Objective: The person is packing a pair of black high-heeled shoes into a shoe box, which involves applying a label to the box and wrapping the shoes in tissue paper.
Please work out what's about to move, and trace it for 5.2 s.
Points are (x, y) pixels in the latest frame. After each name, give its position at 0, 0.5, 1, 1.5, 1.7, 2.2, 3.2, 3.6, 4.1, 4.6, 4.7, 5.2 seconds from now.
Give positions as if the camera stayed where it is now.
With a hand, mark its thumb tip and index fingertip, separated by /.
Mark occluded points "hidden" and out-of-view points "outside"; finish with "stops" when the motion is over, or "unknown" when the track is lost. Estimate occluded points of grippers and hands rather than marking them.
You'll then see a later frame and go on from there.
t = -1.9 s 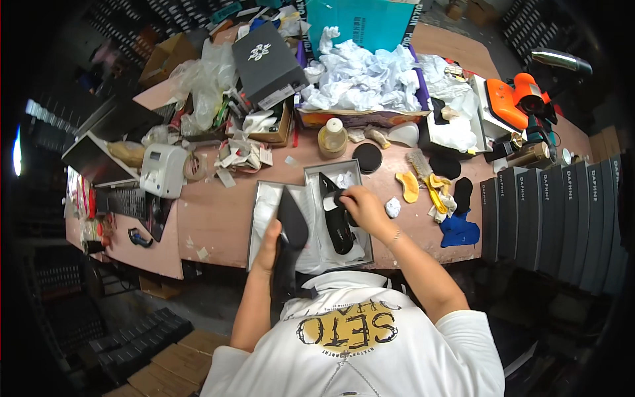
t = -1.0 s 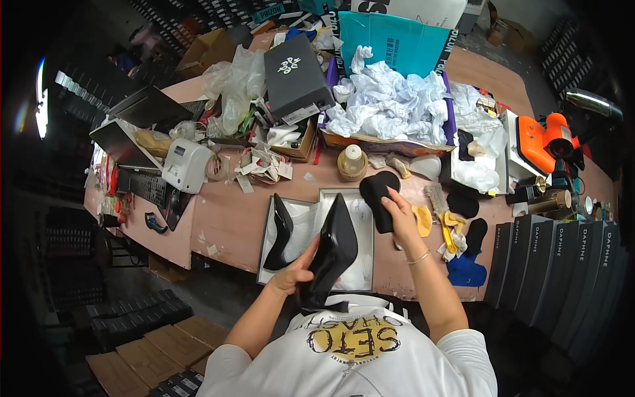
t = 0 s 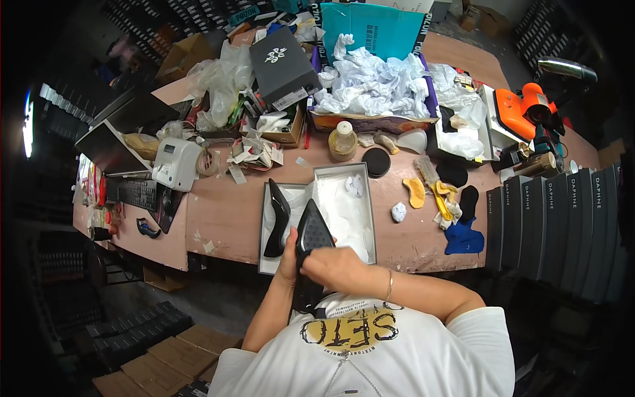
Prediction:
black high-heeled shoe: (312, 243) (308, 247) (307, 248) (299, 249) (297, 242) (267, 221) (353, 215) (306, 258) (334, 239) (324, 234) (329, 235) (301, 244)
black oval polishing sponge: (346, 239) (328, 276) (330, 276) (336, 268) (338, 264) (328, 247) (329, 240) (329, 237) (352, 245) (424, 195) (420, 199) (420, 199)
left hand: (290, 226)/(324, 230) (280, 213)/(316, 216) (274, 218)/(310, 220) (269, 226)/(310, 224) (296, 236)/(312, 235) (273, 214)/(285, 208) (320, 231)/(340, 236) (342, 247)/(364, 253) (336, 237)/(350, 239) (337, 243)/(356, 252) (341, 247)/(359, 258) (301, 247)/(306, 245)
right hand: (306, 256)/(313, 250) (333, 282)/(318, 276) (330, 275)/(318, 269) (321, 268)/(306, 261) (336, 265)/(325, 261) (339, 266)/(322, 251) (351, 226)/(351, 214) (339, 248)/(333, 226) (356, 267)/(352, 260) (402, 209)/(419, 184) (366, 233)/(374, 203) (336, 223)/(336, 220)

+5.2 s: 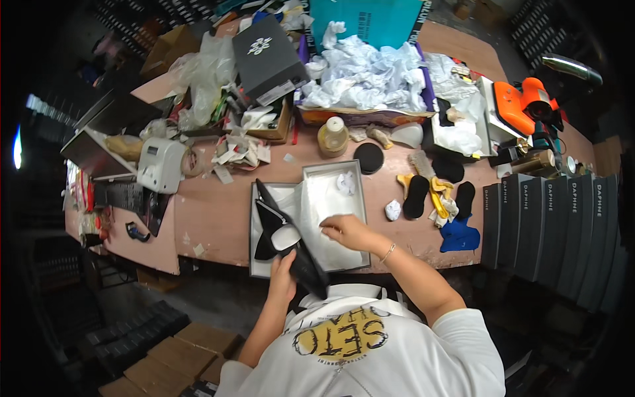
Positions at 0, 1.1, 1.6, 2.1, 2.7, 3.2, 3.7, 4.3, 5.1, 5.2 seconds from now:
black high-heeled shoe: (292, 248) (288, 248) (288, 254) (292, 256) (300, 246) (307, 243) (340, 226) (348, 229) (346, 233) (337, 239)
translucent plastic toe insert: (407, 134) (407, 134) (407, 134) (407, 134) (403, 136) (405, 135) (341, 217) (339, 218) (343, 218) (333, 221)
left hand: (292, 251)/(297, 248) (291, 253)/(298, 255) (292, 257)/(298, 258) (296, 255)/(301, 256) (306, 246)/(312, 249) (311, 245)/(319, 248) (321, 215)/(348, 218) (337, 228)/(338, 226) (341, 229)/(319, 200) (333, 231)/(318, 194)
right hand: (328, 226)/(327, 222) (336, 202)/(333, 199) (409, 100)/(404, 92) (401, 107)/(403, 109) (403, 141)/(401, 135) (402, 143)/(400, 138) (355, 222)/(351, 214) (345, 215)/(339, 182) (349, 219)/(349, 178) (340, 227)/(338, 184)

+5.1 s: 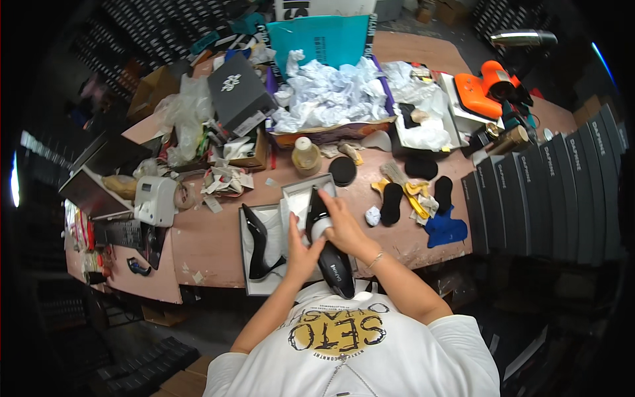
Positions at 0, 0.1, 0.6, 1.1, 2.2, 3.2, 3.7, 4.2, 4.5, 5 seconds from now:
black high-heeled shoe: (257, 244) (257, 244) (257, 244) (257, 244) (257, 244) (274, 250) (261, 253) (305, 254) (313, 254) (312, 259)
black high-heeled shoe: (328, 243) (322, 249) (326, 245) (322, 245) (336, 244) (357, 229) stops
crumpled white paper ball: (372, 215) (372, 215) (372, 215) (363, 213) (336, 235) hidden hidden hidden hidden hidden
translucent plastic toe insert: (320, 227) (312, 232) (321, 229) (318, 232) (334, 227) hidden hidden hidden hidden hidden
translucent plastic toe insert: (377, 140) (377, 140) (377, 140) (377, 140) (377, 140) (375, 149) (372, 151) (285, 234) (296, 239) (295, 237)
left hand: (321, 238)/(298, 215) (314, 241)/(296, 209) (319, 236)/(300, 203) (320, 241)/(310, 223) (331, 232)/(324, 215) (268, 258)/(265, 259) (269, 257)/(267, 246) (310, 258)/(296, 238) (320, 261)/(299, 243) (323, 263)/(301, 245)
right hand: (327, 227)/(320, 190) (319, 236)/(310, 196) (329, 232)/(326, 196) (364, 219)/(365, 210) (339, 238)/(339, 203) (378, 159)/(375, 146) (372, 156)/(369, 150) (299, 226)/(279, 214) (302, 225)/(282, 205) (305, 236)/(280, 226)

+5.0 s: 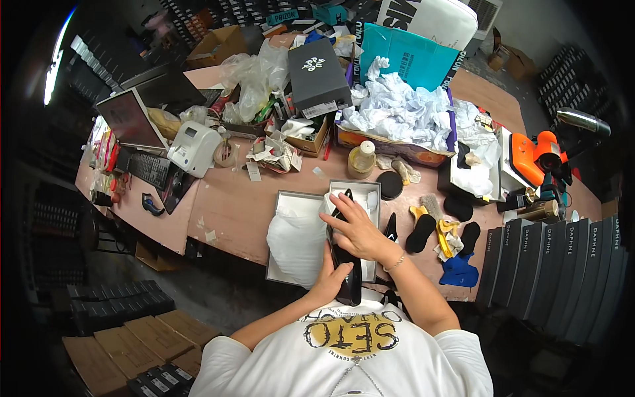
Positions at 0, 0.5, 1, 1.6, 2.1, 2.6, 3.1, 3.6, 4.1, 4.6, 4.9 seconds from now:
black high-heeled shoe: (345, 256) (342, 250) (323, 242) (337, 230) (344, 240) (349, 253) (347, 244) (359, 237) (356, 249) (326, 215) (324, 224)
black oval polishing sponge: (421, 233) (421, 233) (421, 233) (421, 233) (421, 233) (421, 233) (421, 233) (421, 233) (365, 215) (407, 226) (400, 241)
crumpled white paper ball: (372, 200) (372, 200) (361, 192) (334, 236) (340, 232) (350, 242) hidden hidden hidden hidden hidden
translucent plastic toe insert: (336, 229) (336, 225) (315, 225) (337, 221) (344, 225) (352, 236) (359, 228) (371, 225) (367, 234) (326, 198) (324, 212)
left hand: (351, 264)/(333, 240) (342, 257)/(336, 240) (326, 251)/(321, 239) (332, 244)/(324, 229) (339, 247)/(331, 231) (341, 255)/(346, 243) (332, 221)/(355, 231) (335, 216)/(356, 222) (331, 226)/(359, 240) (304, 188)/(350, 195) (303, 184)/(352, 193)
right hand: (344, 232)/(326, 215) (335, 231)/(330, 205) (363, 200)/(359, 195) (343, 252)/(344, 242) (351, 246)/(348, 240) (349, 244)/(365, 210) (355, 238)/(373, 209) (412, 234)/(418, 212) (392, 219)/(382, 203) (413, 235)/(411, 213) (404, 251)/(402, 230)

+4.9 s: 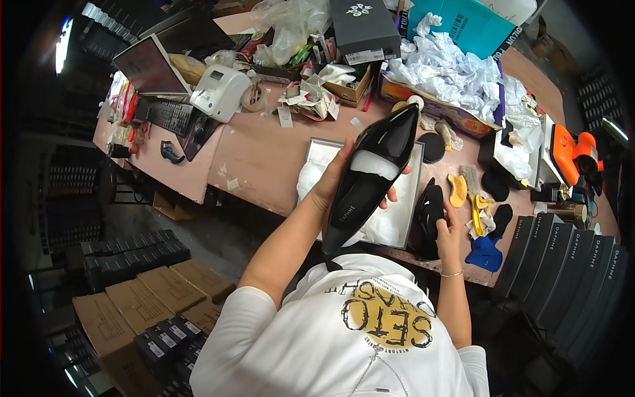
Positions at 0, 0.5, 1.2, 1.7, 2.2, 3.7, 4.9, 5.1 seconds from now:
black high-heeled shoe: (369, 179) (380, 181) (382, 193) (377, 188) (351, 146) (467, 237) stops
black oval polishing sponge: (435, 208) (404, 207) (394, 221) (408, 208) (452, 189) (440, 192) stops
white fabric shoe bag: (385, 218) (385, 218) (385, 218) (385, 218) (385, 218) (384, 157) (377, 181) (352, 177)
left hand: (346, 131)/(398, 148) (364, 150)/(372, 146) (359, 176)/(368, 170) (377, 183)/(385, 178) (352, 150)/(360, 143) (369, 152)/(353, 153) (344, 146)/(356, 143) (313, 126)/(313, 119)
right hand: (439, 221)/(440, 197) (408, 216)/(410, 195) (389, 221)/(379, 204) (420, 208)/(416, 200) (422, 209)/(433, 185) (469, 259)/(458, 245) (409, 227)/(428, 197) (381, 204)/(373, 203)

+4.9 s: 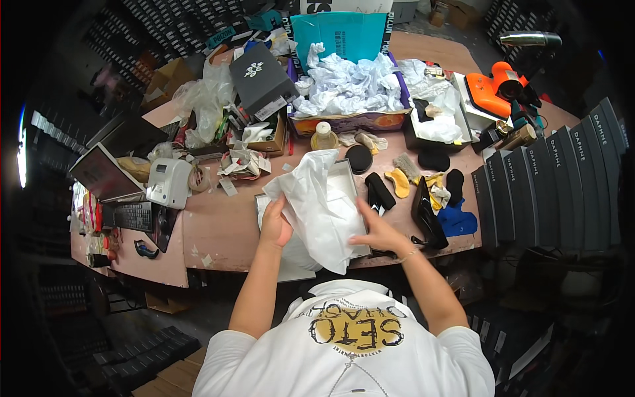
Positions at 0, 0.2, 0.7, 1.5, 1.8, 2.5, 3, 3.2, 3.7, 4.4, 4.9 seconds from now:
black high-heeled shoe: (427, 214) (427, 214) (427, 214) (431, 216) (418, 251) (425, 260) (420, 232) hidden hidden hidden hidden
black high-heeled shoe: (376, 211) (376, 211) (376, 211) (376, 211) (376, 211) (376, 211) (376, 211) (376, 211) (388, 229) (416, 223) (389, 218)
white fabric shoe bag: (316, 208) (296, 214) (315, 202) (374, 174) (405, 180) (411, 218) (423, 224) (431, 226) (436, 203) (435, 206) (428, 207)
left hand: (278, 192)/(287, 186) (248, 186)/(248, 180) (278, 232)/(273, 220) (345, 154)/(343, 152) (385, 170)/(381, 164) (410, 219)/(414, 210) (423, 281)/(439, 276) (419, 301)/(433, 296) (377, 229)/(380, 229) (328, 230)/(341, 216) (311, 182)/(307, 175)
right hand: (364, 234)/(369, 202) (329, 227)/(324, 229) (320, 228)/(318, 243) (429, 249)/(437, 225) (446, 297)/(433, 258) (449, 283)/(431, 267) (428, 258)/(428, 240) (425, 255)/(433, 237) (430, 224)/(447, 206) (426, 255)/(418, 234) (412, 250)/(399, 238)

